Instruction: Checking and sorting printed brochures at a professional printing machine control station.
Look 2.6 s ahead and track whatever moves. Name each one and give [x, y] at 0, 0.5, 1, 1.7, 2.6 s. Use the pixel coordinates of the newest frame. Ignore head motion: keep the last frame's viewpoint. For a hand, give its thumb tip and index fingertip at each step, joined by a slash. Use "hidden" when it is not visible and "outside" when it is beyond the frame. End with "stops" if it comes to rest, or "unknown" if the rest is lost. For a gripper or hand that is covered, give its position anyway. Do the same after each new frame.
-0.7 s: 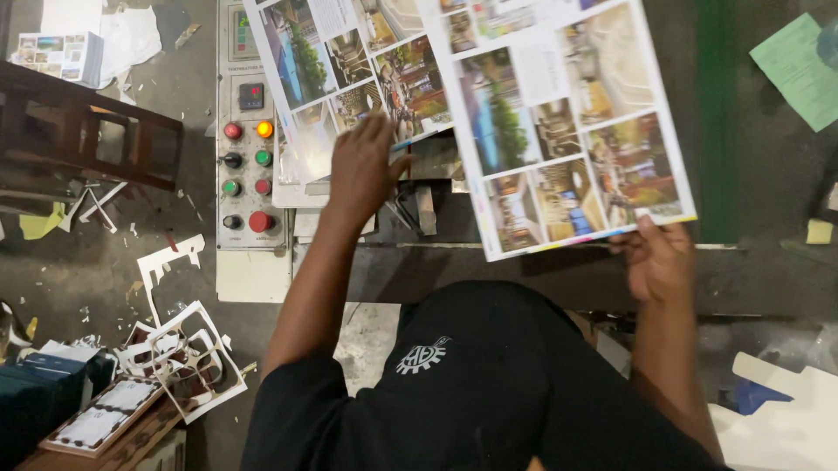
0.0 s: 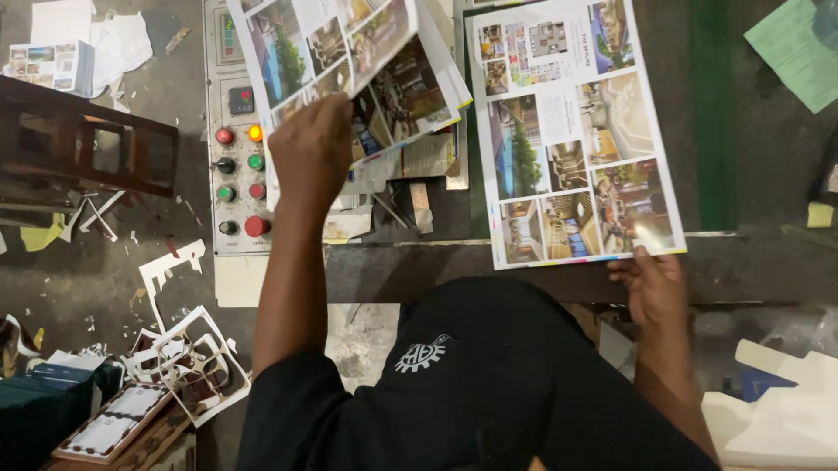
printed brochure sheet: [570, 131] [550, 82] [555, 37] hidden hidden
printed brochure sheet: [334, 59] [347, 70] [413, 107] [564, 110] [553, 93]
printed brochure sheet: hidden hidden [282, 75] [340, 59] [344, 70]
left hand: [346, 110]/[347, 112] [391, 153]/[387, 146] [483, 225]/[484, 208] [384, 161]/[361, 116] [380, 161]/[373, 157]
right hand: [641, 249]/[638, 243] [603, 188]/[601, 188] [533, 215]/[524, 197] [656, 219]/[654, 205] [599, 204]/[598, 198]

